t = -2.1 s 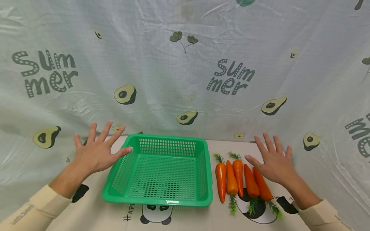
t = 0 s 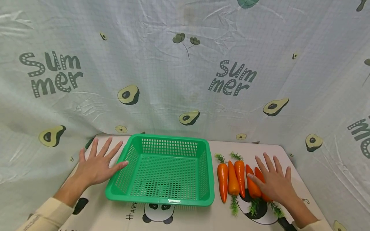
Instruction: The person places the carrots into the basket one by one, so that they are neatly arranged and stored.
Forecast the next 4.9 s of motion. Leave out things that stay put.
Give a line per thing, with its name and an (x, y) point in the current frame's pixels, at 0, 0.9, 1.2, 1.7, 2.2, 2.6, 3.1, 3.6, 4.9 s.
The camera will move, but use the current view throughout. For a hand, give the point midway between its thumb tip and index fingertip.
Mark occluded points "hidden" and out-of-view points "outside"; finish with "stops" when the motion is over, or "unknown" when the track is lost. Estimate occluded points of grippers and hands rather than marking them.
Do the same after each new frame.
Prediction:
orange carrot with green leaves: (264, 186) (264, 186) (264, 186) (264, 186) (264, 186) (264, 186) (263, 184) (264, 181) (260, 172)
right hand: (249, 166) (251, 171) (253, 172) (255, 174) (259, 176) (259, 179) (260, 182) (260, 178) (256, 167)

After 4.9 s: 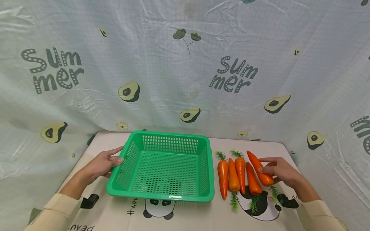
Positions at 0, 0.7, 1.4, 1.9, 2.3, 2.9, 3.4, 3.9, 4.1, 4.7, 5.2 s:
orange carrot with green leaves: (260, 169) (253, 163) (242, 157) (232, 153) (224, 150) (212, 147) (201, 145) (192, 143) (188, 143) (181, 143) (178, 146)
right hand: (257, 165) (248, 159) (237, 153) (227, 149) (220, 146) (208, 143) (197, 142) (188, 141) (185, 141) (178, 142) (175, 145)

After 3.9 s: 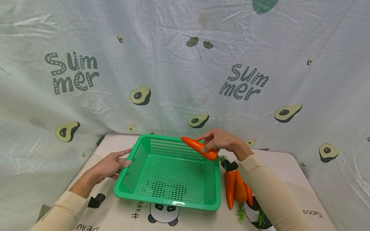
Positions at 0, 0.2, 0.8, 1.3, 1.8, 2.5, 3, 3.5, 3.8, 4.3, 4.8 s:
orange carrot with green leaves: (200, 148) (197, 148) (190, 148) (186, 151) (183, 154) (179, 160) stops
right hand: (195, 146) (193, 146) (185, 147) (182, 150) (179, 154) (176, 159) (176, 160) (177, 159) (179, 156) (185, 149) (201, 148)

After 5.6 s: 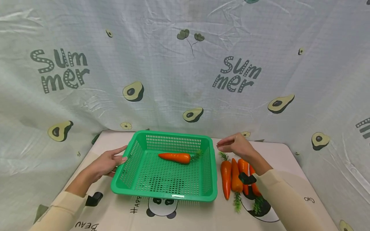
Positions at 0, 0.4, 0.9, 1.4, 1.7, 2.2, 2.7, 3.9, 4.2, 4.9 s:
orange carrot with green leaves: (256, 185) (256, 185) (256, 185) (256, 185) (256, 185) (255, 180) (255, 181) (243, 161) (236, 158) (220, 150)
right hand: (215, 146) (226, 150) (238, 157) (246, 165) (249, 168) (251, 172) (251, 174) (241, 157) (234, 155) (218, 148)

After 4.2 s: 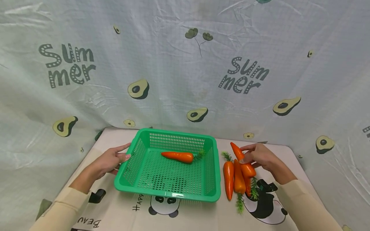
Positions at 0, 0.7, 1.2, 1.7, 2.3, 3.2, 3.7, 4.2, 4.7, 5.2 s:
orange carrot with green leaves: (243, 160) (228, 153) (216, 149) (202, 146) (188, 150) (182, 154) (179, 154) (178, 156) (177, 159) (176, 163)
right hand: (237, 156) (221, 149) (208, 145) (195, 143) (183, 148) (178, 154) (176, 154) (175, 156) (173, 159) (172, 160)

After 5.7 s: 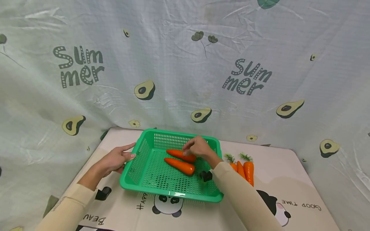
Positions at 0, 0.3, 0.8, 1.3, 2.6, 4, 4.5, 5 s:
orange carrot with green leaves: (249, 175) (249, 175) (249, 175) (249, 175) (250, 177) (241, 161) (234, 158) (221, 156)
right hand: (181, 153) (188, 148) (207, 146) (226, 150) (247, 171) (234, 152) (226, 150) (212, 149)

